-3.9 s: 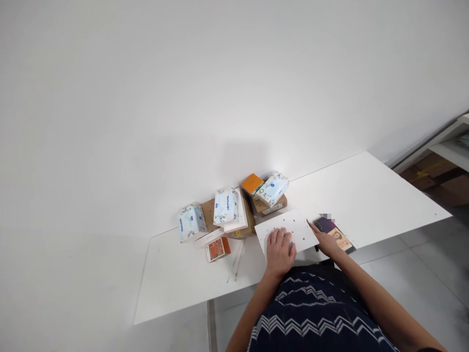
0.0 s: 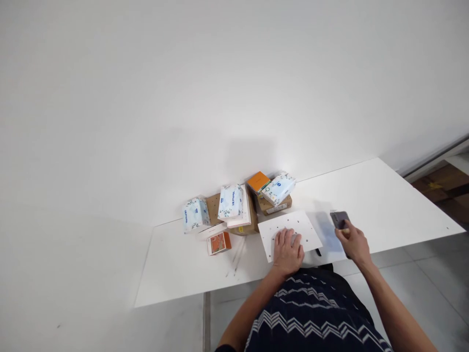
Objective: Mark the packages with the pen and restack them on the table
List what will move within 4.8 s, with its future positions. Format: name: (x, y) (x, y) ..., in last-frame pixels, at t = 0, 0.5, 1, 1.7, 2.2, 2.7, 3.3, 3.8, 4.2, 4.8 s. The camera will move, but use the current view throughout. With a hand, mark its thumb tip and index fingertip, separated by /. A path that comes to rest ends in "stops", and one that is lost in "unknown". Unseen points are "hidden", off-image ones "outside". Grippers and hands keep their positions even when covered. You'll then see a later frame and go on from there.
white box with dotted top: (290, 233) (291, 235) (293, 240) (340, 186) (333, 175) stops
smartphone with purple picture case: (344, 229) (334, 234) (337, 240) stops
black pen: (318, 251) (318, 251) (318, 251) (318, 251) (318, 251) (315, 236) (353, 243) (313, 248) (321, 247) (310, 244)
blue and white tissue pack: (278, 189) (278, 189) (278, 189) (278, 189) (279, 189) (282, 191) (290, 237) (284, 239) (286, 236) (286, 234)
left hand: (301, 247)/(300, 235) (282, 244)/(286, 236) (272, 256)/(274, 252) (325, 219)/(320, 205) (278, 203)/(265, 188) (280, 206)/(271, 195) (281, 251)/(273, 231) (279, 255)/(268, 236) (285, 248)/(277, 226) (283, 248)/(275, 227)
right hand: (336, 229)/(343, 221) (327, 234)/(334, 228) (318, 233)/(313, 225) (365, 195)/(371, 190) (332, 196)/(329, 195) (315, 241)/(309, 235) (325, 228)/(327, 228) (301, 238)/(299, 235) (309, 233)/(306, 232) (295, 228)/(294, 226)

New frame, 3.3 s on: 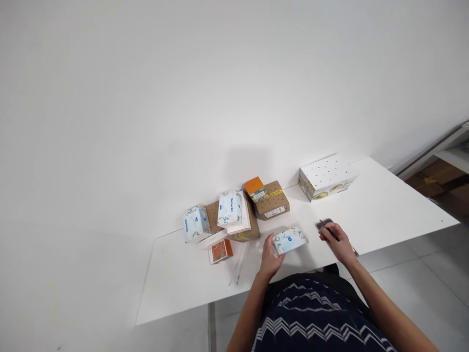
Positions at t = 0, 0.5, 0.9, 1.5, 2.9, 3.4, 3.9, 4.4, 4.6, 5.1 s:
black pen: (336, 237) (304, 244) (312, 242) (300, 237) (297, 237) (296, 236) (296, 233) (298, 234) (303, 234) (303, 234)
blue and white tissue pack: (289, 240) (285, 243) (285, 240) (286, 238) (283, 235) (282, 234) (282, 234) (282, 234) (286, 238) (286, 238)
left hand: (282, 255)/(273, 235) (281, 259)/(269, 240) (286, 252)/(276, 230) (284, 252)/(274, 231) (288, 250)/(290, 235) (288, 249)/(290, 235) (288, 249)/(289, 235) (289, 250)/(289, 236) (288, 251)/(278, 233) (290, 251)/(278, 234)
right hand: (322, 229)/(325, 229) (300, 240)/(298, 238) (308, 234)/(305, 234) (292, 230)/(292, 228) (289, 232)/(290, 236) (288, 231)/(290, 235) (288, 231)/(290, 235) (289, 230)/(291, 234) (294, 227)/(293, 229) (294, 227)/(293, 228)

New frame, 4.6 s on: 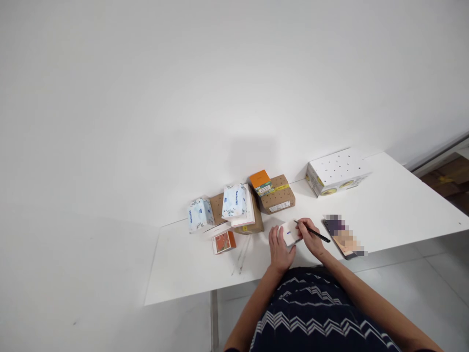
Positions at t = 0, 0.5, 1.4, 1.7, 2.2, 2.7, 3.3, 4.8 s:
smartphone with purple picture case: (343, 238) (343, 238) (343, 238) (343, 238) (343, 238) (343, 238) (340, 233) (302, 259)
black pen: (312, 232) (312, 234) (306, 233) (304, 232) (323, 229) (316, 242) (309, 237) (309, 237)
right hand: (300, 223)/(298, 225) (300, 223)/(299, 223) (295, 227)/(295, 231) (294, 227)/(294, 231) (311, 219)/(306, 221) (317, 233)/(307, 226) (330, 234)/(339, 224) (300, 241)/(283, 245)

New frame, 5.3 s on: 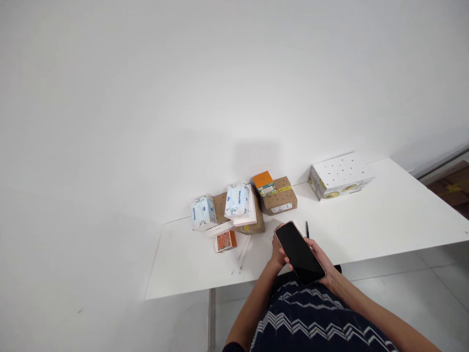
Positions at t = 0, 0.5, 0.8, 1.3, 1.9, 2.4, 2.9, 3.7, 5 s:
smartphone with purple picture case: (300, 253) (310, 244) (340, 238) (335, 241) (344, 247) stops
blue and white tissue pack: hidden (289, 234) (293, 233) (293, 234) (298, 235) (360, 192) (365, 161) stops
small orange box with green side: (264, 183) (264, 183) (264, 183) (264, 183) (264, 183) (264, 183) (264, 183) (271, 187) (292, 225)
right hand: (299, 239)/(283, 242) (312, 233)/(297, 231) (334, 229)/(334, 222) (328, 245)/(332, 234) (316, 241)/(313, 223) (362, 201)/(379, 193) (362, 174)/(392, 165) (315, 231)/(314, 225) (308, 226)/(306, 215)

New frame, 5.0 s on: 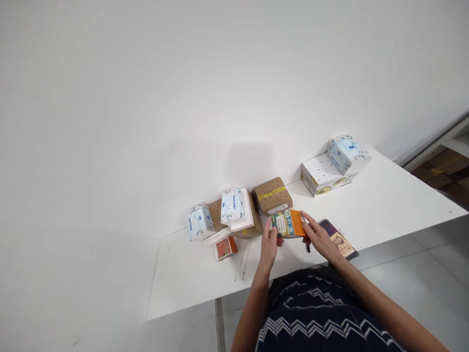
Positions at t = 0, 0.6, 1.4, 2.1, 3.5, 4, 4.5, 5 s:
black pen: (307, 245) (307, 245) hidden hidden (304, 234) (312, 228) (296, 230) (307, 226)
small orange box with green side: (288, 224) (291, 228) (291, 227) (283, 228) (280, 234) (280, 234) (281, 233) (289, 232)
left hand: (276, 225)/(271, 218) (273, 223)/(279, 220) (295, 243)/(280, 217) (274, 222)/(270, 218) (280, 227)/(273, 223) (281, 237)/(269, 228) (288, 241)/(283, 235) (288, 239)/(281, 228)
right hand: (303, 223)/(300, 212) (303, 221)/(296, 225) (303, 220)/(293, 227) (301, 224)/(293, 241) (305, 236)/(305, 232) (306, 224)/(309, 230) (293, 229)/(293, 233) (303, 222)/(303, 226)

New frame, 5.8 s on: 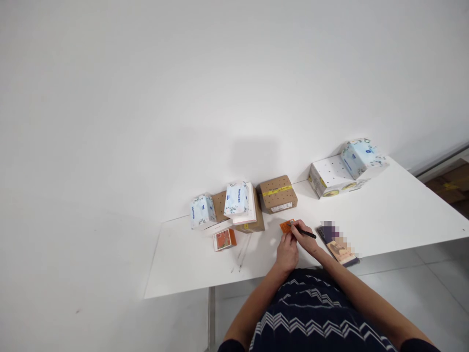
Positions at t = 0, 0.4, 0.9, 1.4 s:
right hand: (292, 226)/(294, 228) (291, 225)/(292, 228) (299, 222)/(298, 225) (310, 235)/(301, 224)

